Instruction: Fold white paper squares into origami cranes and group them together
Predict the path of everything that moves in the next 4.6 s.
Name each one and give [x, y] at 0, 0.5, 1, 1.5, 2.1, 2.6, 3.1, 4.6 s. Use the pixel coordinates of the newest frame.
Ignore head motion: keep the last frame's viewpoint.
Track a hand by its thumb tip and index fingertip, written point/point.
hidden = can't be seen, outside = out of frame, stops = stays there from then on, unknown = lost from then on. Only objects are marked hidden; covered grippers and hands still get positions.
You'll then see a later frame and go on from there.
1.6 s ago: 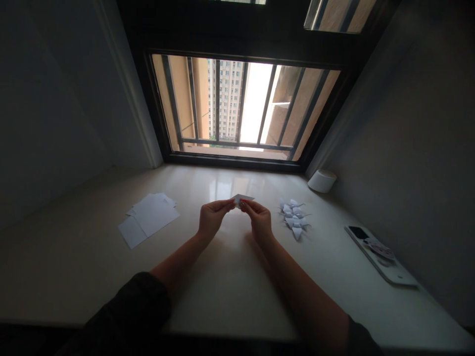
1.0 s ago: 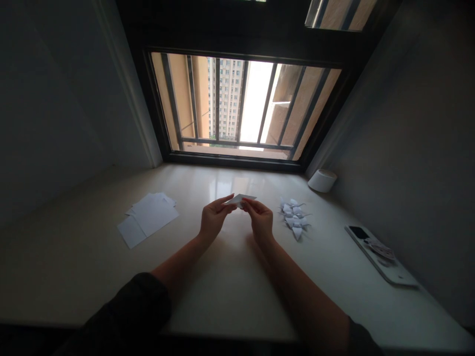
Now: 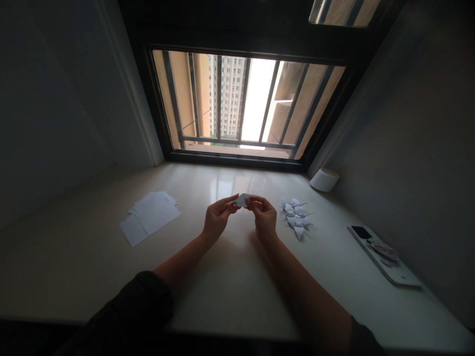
left hand: [238, 205]/[237, 195] [240, 206]/[238, 195] [237, 205]/[238, 207] [240, 206]/[240, 209] [239, 206]/[241, 210] [238, 205]/[239, 206] [232, 199]/[232, 203] [236, 205]/[236, 198]
right hand: [249, 201]/[250, 199] [249, 200]/[251, 199] [243, 205]/[253, 201] [245, 205]/[254, 203] [248, 203]/[252, 200] [246, 203]/[244, 199] [238, 208]/[237, 201] [238, 209]/[239, 199]

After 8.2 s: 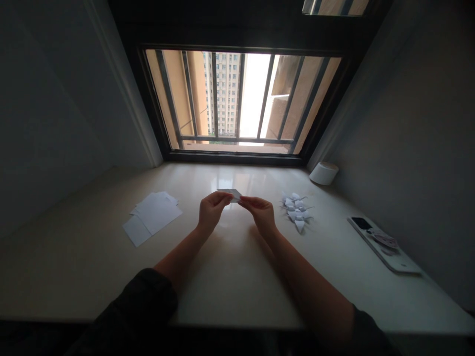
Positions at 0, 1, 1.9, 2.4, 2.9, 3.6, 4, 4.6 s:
left hand: [232, 198]/[232, 196] [233, 198]/[232, 197] [237, 202]/[229, 193] [236, 200]/[222, 190] [235, 198]/[231, 187] [234, 198]/[230, 191] [232, 196]/[228, 191] [234, 198]/[231, 194]
right hand: [240, 204]/[242, 197] [242, 201]/[244, 196] [242, 201]/[245, 199] [243, 202]/[248, 203] [245, 199]/[258, 206] [242, 203]/[249, 204] [243, 201]/[247, 201] [240, 202]/[241, 197]

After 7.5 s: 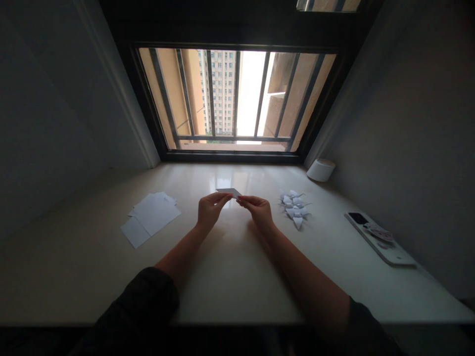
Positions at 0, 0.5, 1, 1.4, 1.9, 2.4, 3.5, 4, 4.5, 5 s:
left hand: [232, 197]/[232, 195] [229, 197]/[228, 193] [231, 198]/[231, 194] [231, 199]/[231, 195] [232, 198]/[231, 194] [233, 199]/[220, 198] [229, 196]/[216, 198] [232, 198]/[220, 200] [231, 198]/[217, 199] [228, 195]/[215, 200]

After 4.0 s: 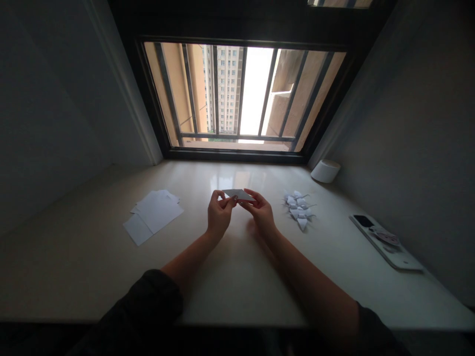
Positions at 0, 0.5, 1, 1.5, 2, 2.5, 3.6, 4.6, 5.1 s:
partly folded white paper crane: [238, 195] [237, 194] [235, 194] [231, 193] [236, 205] [239, 194] [243, 196] stops
left hand: [237, 197]/[225, 200] [236, 197]/[221, 198] [233, 195]/[220, 199] [230, 194]/[220, 197] [232, 202]/[233, 199] [239, 199]/[237, 192] [238, 199]/[237, 197] [238, 199]/[237, 193] [240, 200]/[239, 197]
right hand: [241, 202]/[245, 190] [243, 202]/[245, 193] [243, 202]/[242, 191] [252, 201]/[244, 191] [243, 209]/[236, 200] [244, 200]/[244, 189] [245, 200]/[246, 198] stops

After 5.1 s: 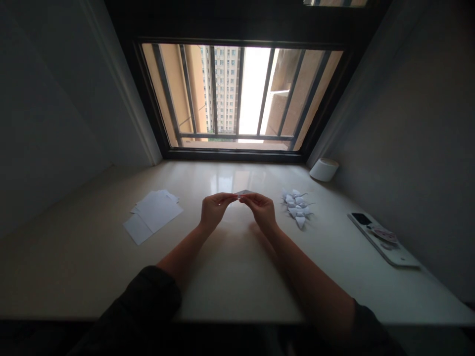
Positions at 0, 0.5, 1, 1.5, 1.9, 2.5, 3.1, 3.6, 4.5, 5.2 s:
left hand: [237, 199]/[237, 196] [236, 198]/[234, 189] [238, 198]/[236, 190] [237, 198]/[235, 190] [237, 198]/[237, 190] [240, 200]/[237, 191] [239, 199]/[239, 191] [239, 200]/[239, 186] [243, 204]/[241, 206] [241, 201]/[241, 206]
right hand: [242, 199]/[242, 197] [242, 199]/[242, 196] [244, 198]/[244, 195] [245, 197]/[246, 193] [245, 196]/[247, 194] [245, 197]/[247, 194] [247, 196]/[248, 193] [250, 194]/[251, 192] [246, 199]/[256, 204] [242, 198]/[244, 193]

